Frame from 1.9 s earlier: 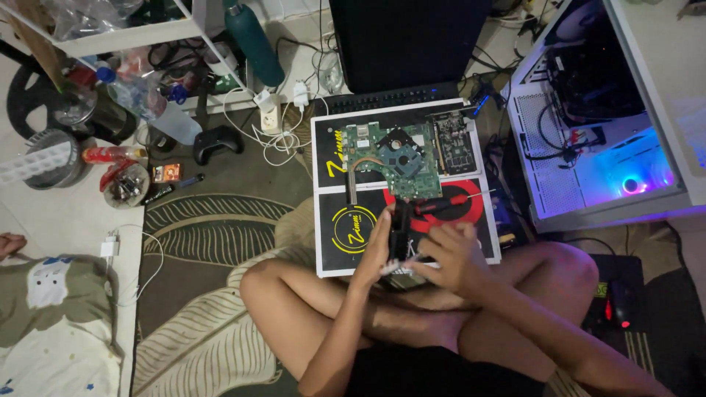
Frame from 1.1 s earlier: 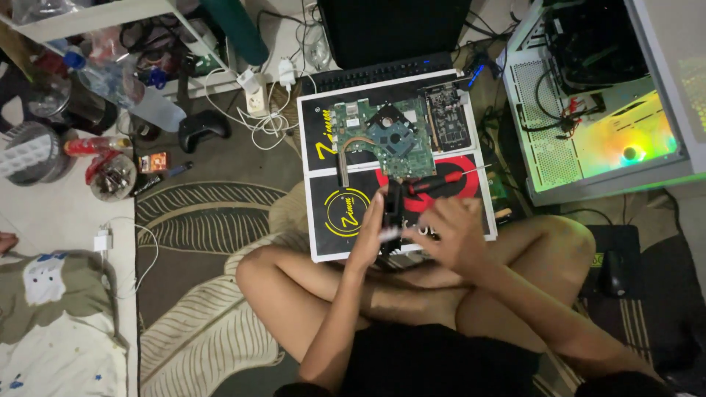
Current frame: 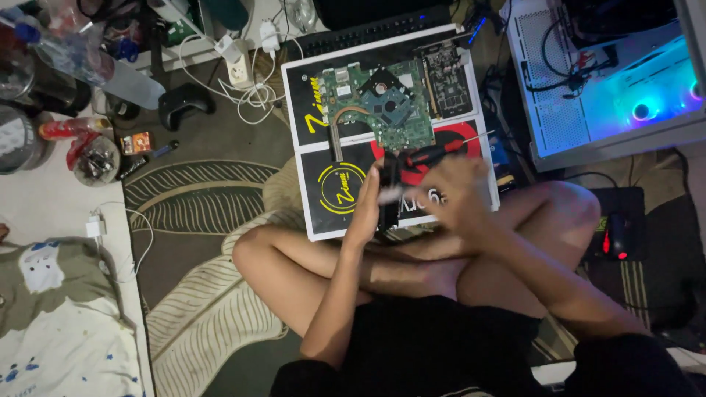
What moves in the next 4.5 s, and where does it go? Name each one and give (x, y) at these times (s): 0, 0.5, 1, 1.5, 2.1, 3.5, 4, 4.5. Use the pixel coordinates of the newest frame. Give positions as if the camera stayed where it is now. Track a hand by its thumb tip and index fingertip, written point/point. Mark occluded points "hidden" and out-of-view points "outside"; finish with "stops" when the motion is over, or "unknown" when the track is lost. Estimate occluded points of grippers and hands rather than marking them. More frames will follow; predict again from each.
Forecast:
red-handled toothbrush: (420, 190) (411, 220) (421, 195) (411, 223) (411, 223) (417, 215) (457, 146) (413, 173)
left hand: (375, 171)/(391, 157) (387, 204)/(384, 163) (378, 171)/(393, 158) (375, 173)/(393, 161) (375, 172)/(392, 160) (382, 168)/(399, 156) (373, 171)/(384, 154) (372, 155)/(379, 154)
right hand: (404, 193)/(422, 192) (387, 222)/(412, 215) (407, 198)/(429, 196) (391, 226)/(414, 218) (389, 227)/(416, 219) (395, 221)/(417, 210) (441, 148)/(461, 149) (395, 175)/(414, 171)

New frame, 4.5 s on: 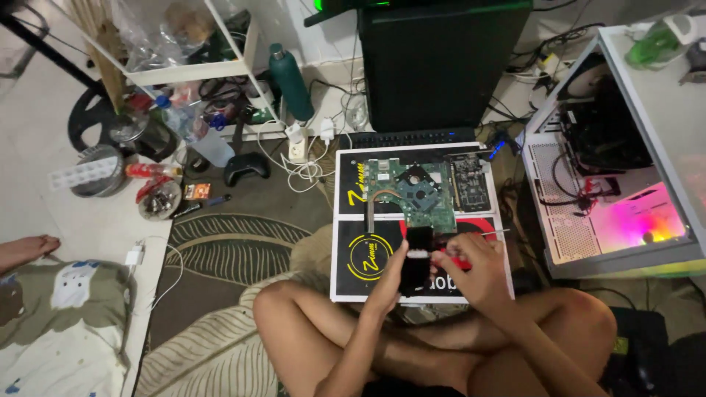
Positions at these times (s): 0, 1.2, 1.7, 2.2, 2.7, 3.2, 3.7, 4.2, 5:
red-handled toothbrush: (448, 258) (447, 289) (470, 257) (463, 261) (447, 278) (476, 238) (451, 271) (466, 251) (477, 242)
left hand: (417, 234)/(417, 238) (413, 238)/(427, 240) (419, 242)/(436, 244) (425, 237)/(434, 241) (420, 231)/(425, 240) (403, 229)/(431, 226) (389, 232)/(428, 226) (396, 232)/(437, 223) (404, 231)/(436, 223)
right hand: (431, 256)/(449, 256) (433, 295)/(450, 286) (455, 251)/(474, 256) (448, 258)/(471, 262) (428, 282)/(451, 272) (458, 236)/(485, 237) (432, 280)/(459, 269) (451, 247)/(474, 251) (458, 239)/(483, 245)

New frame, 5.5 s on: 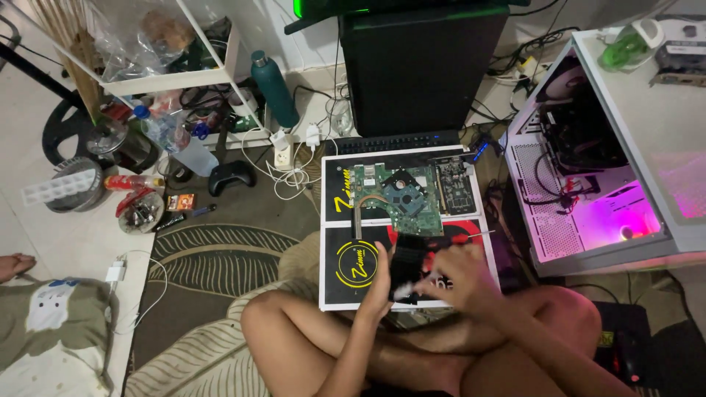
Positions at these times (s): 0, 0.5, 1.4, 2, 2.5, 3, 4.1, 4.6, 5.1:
red-handled toothbrush: (431, 278) (458, 238) (453, 235) (447, 251) (433, 282) (441, 261) (428, 279) (428, 288) (449, 246)
left hand: (379, 242)/(409, 233) (375, 241)/(412, 234) (370, 243)/(412, 239) (399, 242)/(402, 242) (394, 247)/(418, 246) (393, 241)/(404, 252) (392, 245)/(406, 262) (391, 240)/(406, 262) (396, 240)/(412, 262)
right hand: (414, 286)/(436, 276) (442, 239)/(466, 239) (439, 237)/(464, 233) (434, 251)/(455, 255) (426, 286)/(445, 281) (430, 258)/(449, 263) (420, 285)/(432, 282) (411, 294)/(432, 284) (433, 246)/(452, 249)

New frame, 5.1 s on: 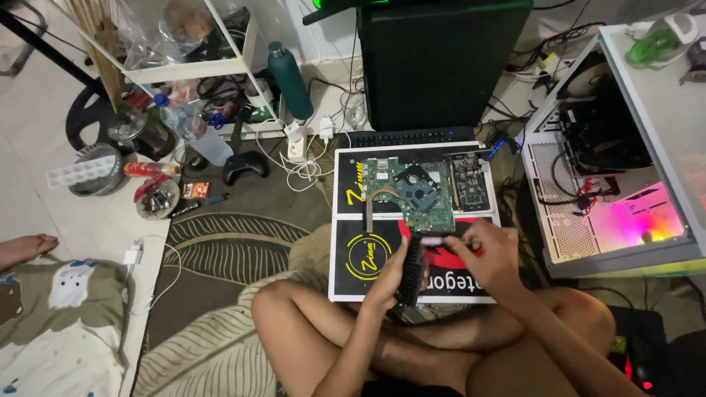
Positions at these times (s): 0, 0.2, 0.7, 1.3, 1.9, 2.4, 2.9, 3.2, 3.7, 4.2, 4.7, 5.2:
black finned heatsink: (411, 270) (412, 270) (415, 271) (416, 267) (426, 263) (426, 259) (426, 262) (432, 277) (436, 273) (435, 285) (442, 277) (440, 264)
red-handled toothbrush: (461, 243) (439, 281) (451, 262) (444, 271) (457, 257) (469, 248) (469, 252) (473, 258) (479, 256) (482, 269) (485, 259) (488, 257)
left hand: (408, 234)/(423, 257) (406, 239)/(418, 257) (417, 234)/(420, 250) (415, 233)/(418, 247) (415, 232)/(421, 228) (421, 246)/(429, 233) (422, 248)/(430, 239) (426, 257)/(432, 248) (431, 257)/(421, 240) (437, 265)/(442, 255) (437, 258)/(442, 248) (440, 249)/(444, 241)
right hand: (445, 241)/(465, 245) (424, 286)/(445, 277) (437, 259)/(459, 266) (437, 264)/(456, 265) (445, 256)/(464, 254) (453, 284)/(463, 278) (413, 360)/(413, 346) (406, 352)/(409, 355) (410, 366)/(414, 365) outside (434, 394)/(427, 375) (423, 356)/(425, 343)

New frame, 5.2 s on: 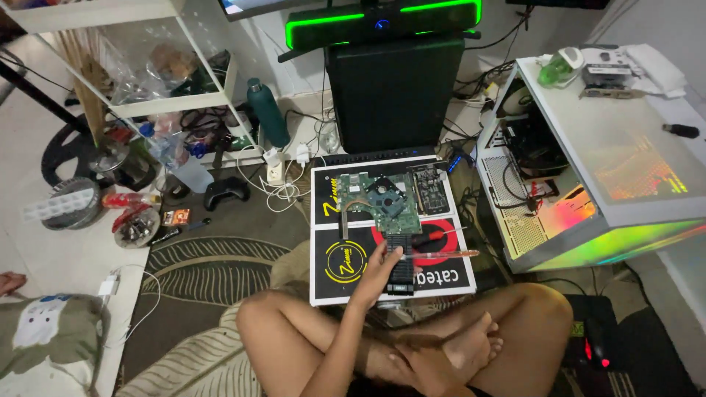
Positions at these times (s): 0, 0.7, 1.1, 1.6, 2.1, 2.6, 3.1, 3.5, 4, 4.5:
black finned heatsink: (399, 266) (397, 265) (395, 266) (392, 264) (392, 270) (390, 278) (386, 266) (384, 264) (382, 263) (385, 268)
red-handled toothbrush: (439, 255) (440, 253) (437, 260) (433, 260) (435, 260) (425, 276) (418, 274) (417, 264) (421, 249) (415, 257)
left hand: (398, 251)/(402, 245) (401, 244)/(399, 235) (399, 252)/(400, 241) (400, 253)/(401, 243) (391, 252)/(394, 245) (392, 258)/(397, 251) (376, 247)/(389, 241) (380, 230)/(383, 234) (383, 230)/(386, 235) (377, 245)/(384, 240)
right hand: (394, 360)/(396, 349) (485, 207)/(480, 218) (411, 151)/(414, 150) (405, 162)/(416, 176) (411, 164)/(408, 151) (438, 283)/(432, 280) (418, 277)/(418, 276) (403, 270)/(424, 271) (412, 251)/(428, 250) (411, 254)/(425, 263)

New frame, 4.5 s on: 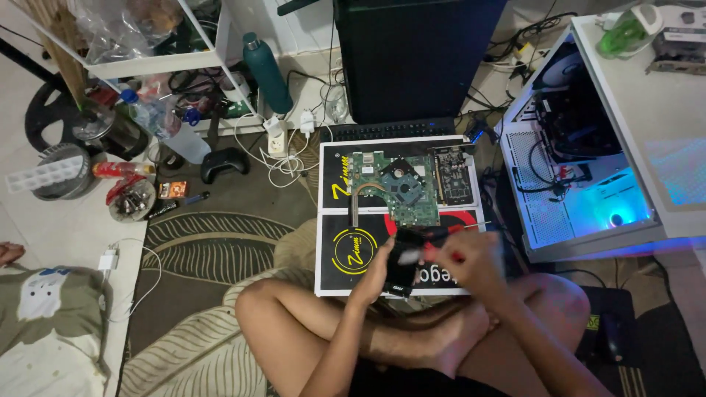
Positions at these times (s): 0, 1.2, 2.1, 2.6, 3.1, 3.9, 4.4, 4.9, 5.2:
red-handled toothbrush: (439, 255) (444, 235) (439, 234) (438, 246) (426, 275) (433, 261) (435, 252) (435, 256) (439, 248)
left hand: (397, 239)/(404, 229) (374, 234)/(404, 227) (370, 234)/(404, 225) (371, 235)/(399, 228) (398, 234)/(397, 229) (394, 231)/(412, 235) (388, 230)/(410, 242) (393, 229)/(411, 244) (400, 233)/(414, 247)
right hand: (434, 250)/(450, 263) (432, 237)/(452, 239) (428, 231)/(452, 242) (428, 240)/(447, 252) (410, 281)/(435, 271) (424, 261)/(441, 267) (427, 250)/(444, 253) (426, 253)/(448, 261) (432, 243)/(448, 252)

